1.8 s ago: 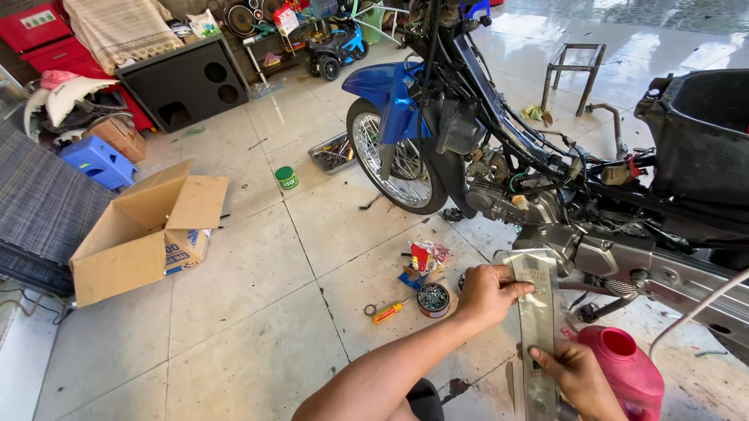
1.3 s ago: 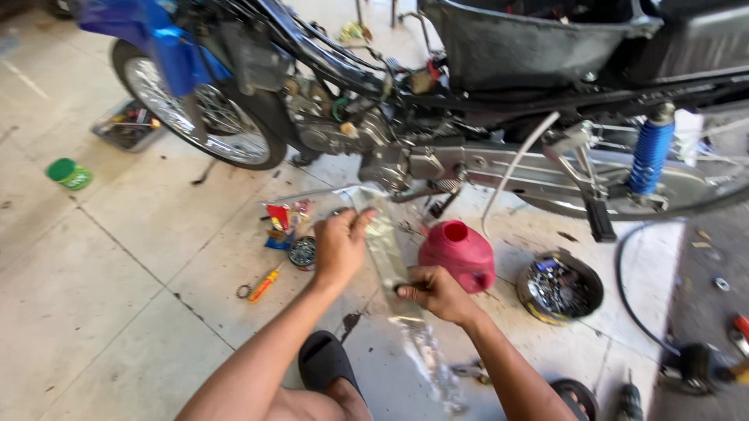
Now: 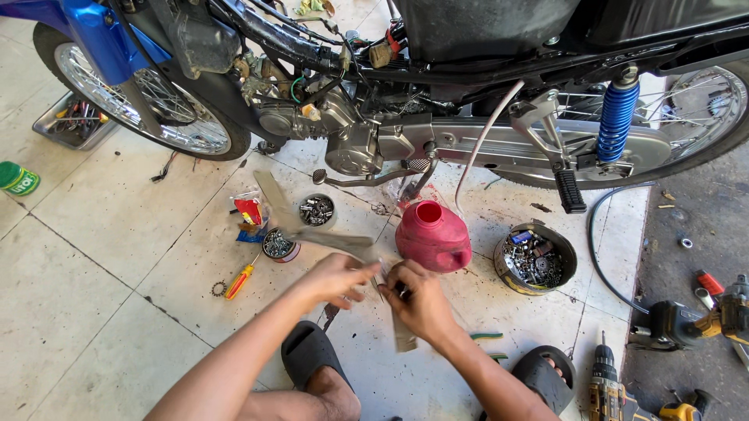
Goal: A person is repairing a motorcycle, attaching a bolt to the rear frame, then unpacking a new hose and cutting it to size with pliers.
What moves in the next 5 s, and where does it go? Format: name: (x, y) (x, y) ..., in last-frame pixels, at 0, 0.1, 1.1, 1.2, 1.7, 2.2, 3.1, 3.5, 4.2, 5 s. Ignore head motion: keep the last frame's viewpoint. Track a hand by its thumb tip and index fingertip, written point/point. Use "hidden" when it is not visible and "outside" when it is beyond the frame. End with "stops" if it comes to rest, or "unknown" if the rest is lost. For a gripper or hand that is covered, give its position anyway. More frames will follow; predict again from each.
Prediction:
long clear plastic package: (365, 255) (369, 248) (378, 297) (380, 295) (387, 302) (427, 320) (451, 340) (449, 343) (459, 340) (440, 317)
left hand: (379, 267)/(363, 271) (377, 272)/(374, 268) (382, 279)/(383, 270) (382, 277)/(380, 268) (399, 298)/(391, 289) (410, 317)/(415, 274) (461, 324)/(431, 341) (460, 319)/(434, 332) (442, 325)/(426, 307) (420, 305)/(427, 294)
right hand: (381, 294)/(392, 294) (367, 306)/(380, 297) (386, 286)/(388, 281) (390, 283)/(390, 281) (402, 285)/(398, 271) (424, 288)/(433, 293) (455, 331)/(445, 334) (447, 325)/(453, 334) (437, 312)/(462, 324) (456, 286)/(469, 299)

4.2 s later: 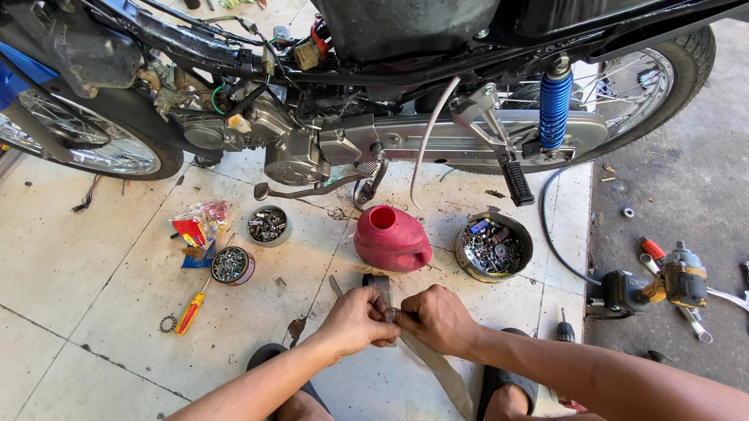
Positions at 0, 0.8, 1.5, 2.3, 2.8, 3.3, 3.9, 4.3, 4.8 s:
long clear plastic package: (419, 349) (398, 327) (389, 323) (396, 320) (389, 313) (385, 305) (399, 321) (393, 295) (390, 277)
left hand: (399, 337)/(382, 320) (376, 318)/(383, 304) (380, 301)/(374, 292) (376, 286)/(375, 293) (371, 282)/(368, 286) (364, 258)/(360, 264) (390, 305)/(390, 285) (388, 290)/(394, 276) (387, 277)/(382, 244)
right hand: (395, 322)/(421, 330) (412, 292)/(425, 304) (399, 324)/(409, 328) (394, 292)/(406, 295) (383, 303)/(406, 310) (384, 310)/(400, 316) (397, 331)/(411, 331) (394, 333)/(405, 328) (393, 307)/(413, 311)

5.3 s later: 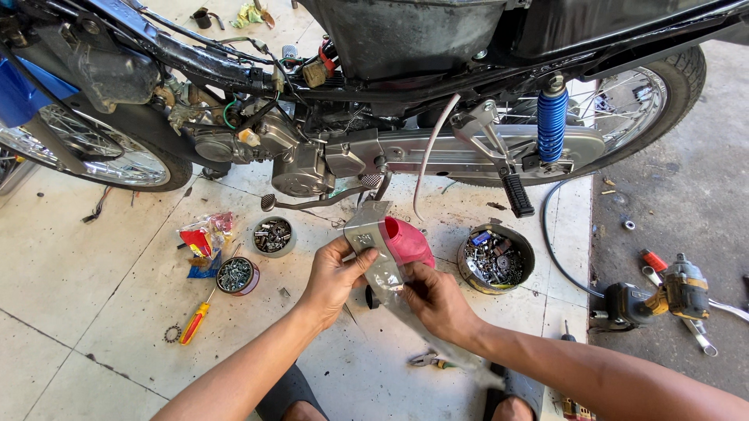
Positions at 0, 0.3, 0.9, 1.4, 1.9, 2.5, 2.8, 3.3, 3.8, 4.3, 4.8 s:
long clear plastic package: (391, 287) (387, 268) (395, 257) (420, 283) (417, 293) (414, 282) (406, 270) (388, 269) (377, 265) (312, 310) (313, 316)
left hand: (377, 258)/(377, 247) (364, 251)/(364, 239) (369, 243)/(367, 243) (433, 300)/(416, 296) (414, 300)/(405, 307) (415, 303)/(401, 299) (383, 256)/(385, 252) (363, 239)/(369, 248) (351, 234)/(356, 239) (268, 278)/(265, 273) (304, 329)/(303, 317)
right hand: (400, 297)/(398, 291) (399, 291)/(405, 300) (405, 285)/(430, 297) (422, 287)/(429, 293) (401, 271)/(405, 261) (403, 280)/(397, 270) (389, 293)/(389, 279) (395, 285)/(415, 283) (381, 285)/(384, 281) (415, 241)/(414, 237) (416, 212)/(417, 213)

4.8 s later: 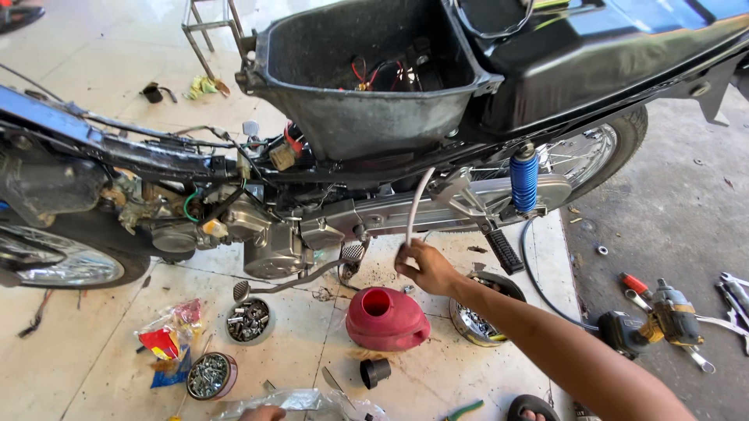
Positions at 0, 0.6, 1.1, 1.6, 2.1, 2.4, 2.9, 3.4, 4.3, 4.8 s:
long clear plastic package: (298, 403) (345, 409) stops
white hose: (413, 210) (415, 243) (386, 247) (383, 248) (351, 237) (352, 233) (394, 244) (403, 238) (416, 245) (406, 246)
small metal hose clip: hidden hidden (435, 258) (406, 280) (409, 288) (411, 289) (416, 287) (410, 289) (410, 287) (404, 288)
left hand: outside/(288, 405) (445, 408)/(468, 391) (401, 322)/(407, 284) (391, 316)/(398, 282) (383, 313)/(399, 289) (387, 309)/(405, 287) (409, 309)/(409, 286) (401, 303)/(399, 286) (395, 296)/(397, 285) (390, 299)/(389, 287)
right hand: (395, 273)/(396, 273) (434, 354)/(438, 358) (441, 279)/(435, 270) (411, 305)/(408, 279) (411, 310)/(409, 289) (411, 307)/(409, 292) (421, 301)/(415, 290) (418, 305)/(407, 293) (418, 302)/(412, 298) (408, 302)/(410, 298)

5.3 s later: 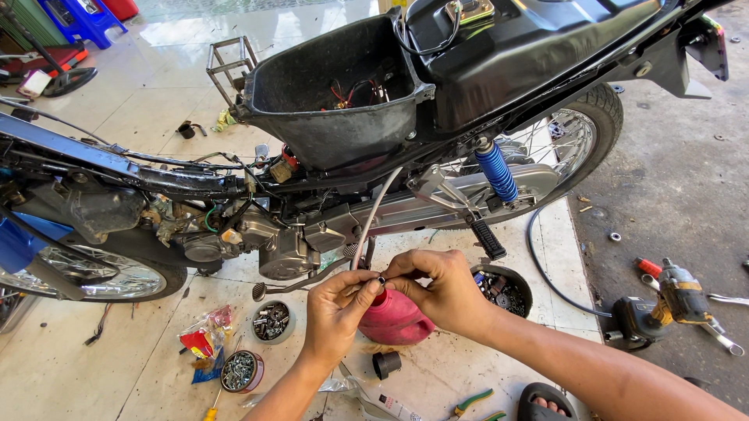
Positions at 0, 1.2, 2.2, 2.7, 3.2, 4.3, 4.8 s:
small metal hose clip: (382, 278) (384, 274) (384, 272) (380, 269) (379, 263) hidden hidden
left hand: (378, 292)/(379, 283) (375, 291)/(380, 277) (373, 288)/(381, 275) (370, 282)/(376, 274) (362, 272)/(372, 266) (355, 280)/(361, 274) (379, 289)/(381, 291)
right hand: (385, 290)/(391, 283) (386, 284)/(388, 272) (385, 279)/(394, 272) (386, 279)/(396, 269) (386, 276)/(404, 266) (366, 290)/(387, 286) (385, 302)/(385, 295)

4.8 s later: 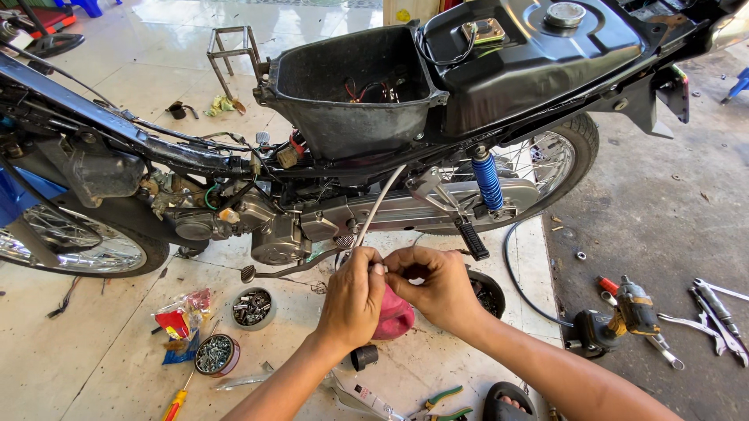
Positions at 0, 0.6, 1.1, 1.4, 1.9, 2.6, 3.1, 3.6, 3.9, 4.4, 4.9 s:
white hose: (366, 228) (351, 237) (359, 228) (362, 228) (373, 229) (388, 228) (401, 229) (402, 231) (404, 237) (417, 235) (407, 229)
small metal hose clip: hidden hidden hidden hidden (406, 286) (401, 286) (397, 276) (403, 272) (404, 278) hidden hidden
left hand: (378, 271)/(379, 274) (426, 306)/(419, 291) (429, 303)/(429, 301) (428, 307)/(421, 308) (407, 299)/(406, 291) (402, 294)/(401, 285) (398, 281)/(399, 283) (401, 278)/(402, 279) (403, 283)/(402, 280) (380, 291)/(383, 278) (380, 307)/(385, 295)
right hand: (385, 281)/(385, 275) (429, 307)/(423, 304) (429, 307)/(441, 314) (429, 312)/(431, 316) (419, 309)/(411, 290) (403, 300)/(397, 296) (401, 286)/(401, 286) (407, 282)/(404, 283) (406, 290)/(401, 291) (401, 293)/(398, 288) (400, 301)/(391, 293)

